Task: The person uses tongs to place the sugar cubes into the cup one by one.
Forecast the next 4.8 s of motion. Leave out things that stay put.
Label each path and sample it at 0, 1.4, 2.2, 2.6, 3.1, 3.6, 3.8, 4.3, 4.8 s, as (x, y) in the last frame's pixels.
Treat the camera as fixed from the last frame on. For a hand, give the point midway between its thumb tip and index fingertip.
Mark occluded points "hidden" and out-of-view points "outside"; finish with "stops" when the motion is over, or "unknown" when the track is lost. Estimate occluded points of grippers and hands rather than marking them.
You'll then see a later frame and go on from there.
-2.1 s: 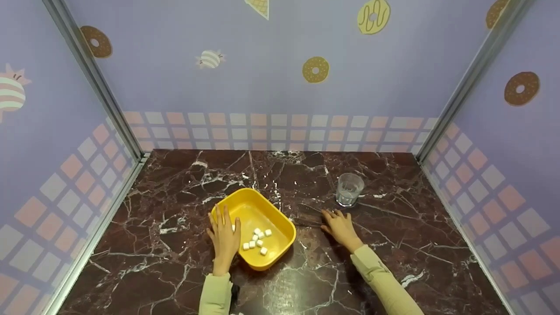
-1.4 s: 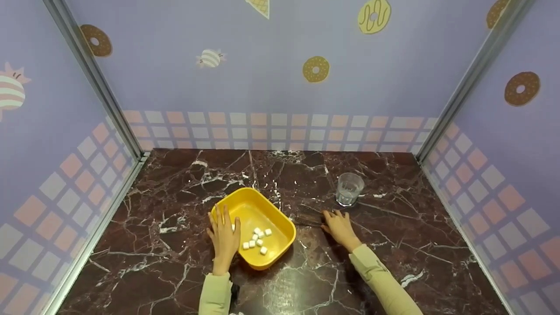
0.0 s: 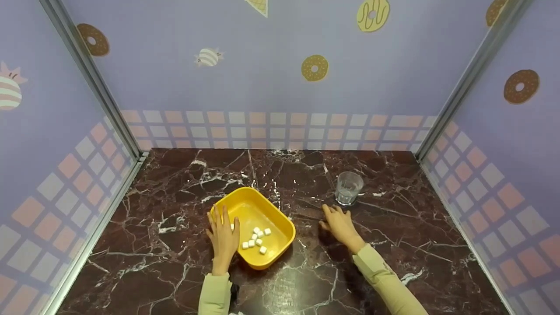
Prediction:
metal tongs: (316, 217) (297, 215) (292, 224) (291, 225) stops
right hand: (319, 211) (298, 212) (291, 222) (292, 224) stops

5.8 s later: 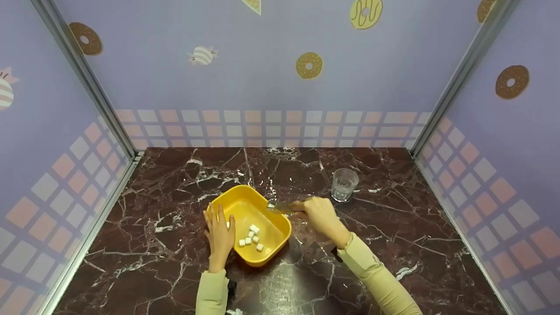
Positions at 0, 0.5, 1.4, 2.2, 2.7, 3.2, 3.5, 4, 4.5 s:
metal tongs: (294, 207) (316, 193) (357, 178) (363, 179) (363, 179) (361, 179) (357, 178) (345, 177) (328, 182)
white sugar cube: (271, 207) (295, 188) (338, 175) hidden hidden hidden hidden hidden hidden
right hand: (292, 209) (317, 193) (359, 180) (365, 178) (365, 179) (361, 178) (357, 177) (343, 176) (327, 179)

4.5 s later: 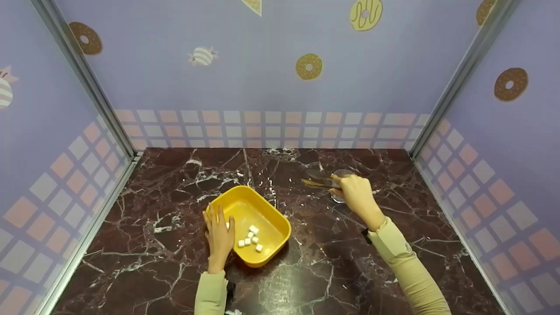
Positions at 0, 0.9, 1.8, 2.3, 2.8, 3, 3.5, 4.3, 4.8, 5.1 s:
metal tongs: (327, 183) (296, 203) (276, 233) (274, 236) (272, 236) (272, 236) (272, 236) (275, 233) (278, 227) (282, 221)
white sugar cube: (255, 240) (255, 240) (255, 240) (255, 240) (255, 240) (255, 240) (254, 239) (253, 235) (255, 228) (259, 221)
right hand: (327, 180) (295, 204) (278, 232) (276, 236) (275, 234) (275, 234) (275, 235) (277, 233) (281, 227) (282, 220)

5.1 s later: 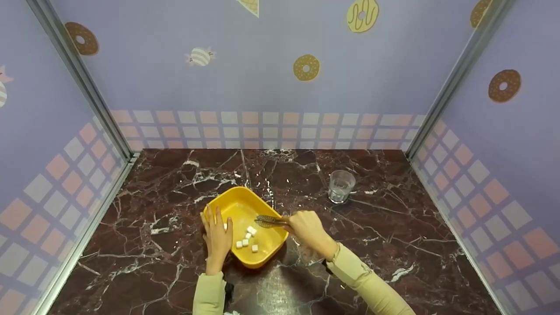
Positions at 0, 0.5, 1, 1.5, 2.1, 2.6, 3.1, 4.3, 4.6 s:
metal tongs: (280, 221) (299, 208) (315, 199) (338, 189) (354, 181) (358, 183) (358, 183) (342, 182) (332, 183)
white sugar cube: (257, 221) (277, 208) (293, 196) (317, 184) (337, 177) hidden hidden hidden hidden
right hand: (280, 221) (296, 209) (318, 200) (340, 192) (354, 183) (360, 185) (361, 185) (340, 182) (330, 183)

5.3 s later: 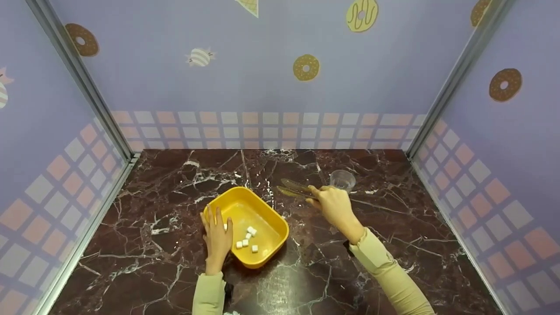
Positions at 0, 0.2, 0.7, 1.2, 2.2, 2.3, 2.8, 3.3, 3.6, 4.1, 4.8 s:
metal tongs: (304, 192) (296, 196) (278, 219) (275, 237) (271, 244) (271, 244) (271, 242) (273, 232) (280, 223) (302, 201) (344, 187)
white sugar cube: (254, 249) (254, 249) (254, 249) (254, 249) (254, 248) (255, 248) (252, 245) (252, 236) (257, 224) (279, 199) (323, 180)
right hand: (305, 191) (297, 195) (280, 218) (277, 235) (277, 241) (277, 242) (276, 240) (278, 232) (282, 222) (306, 202) (346, 188)

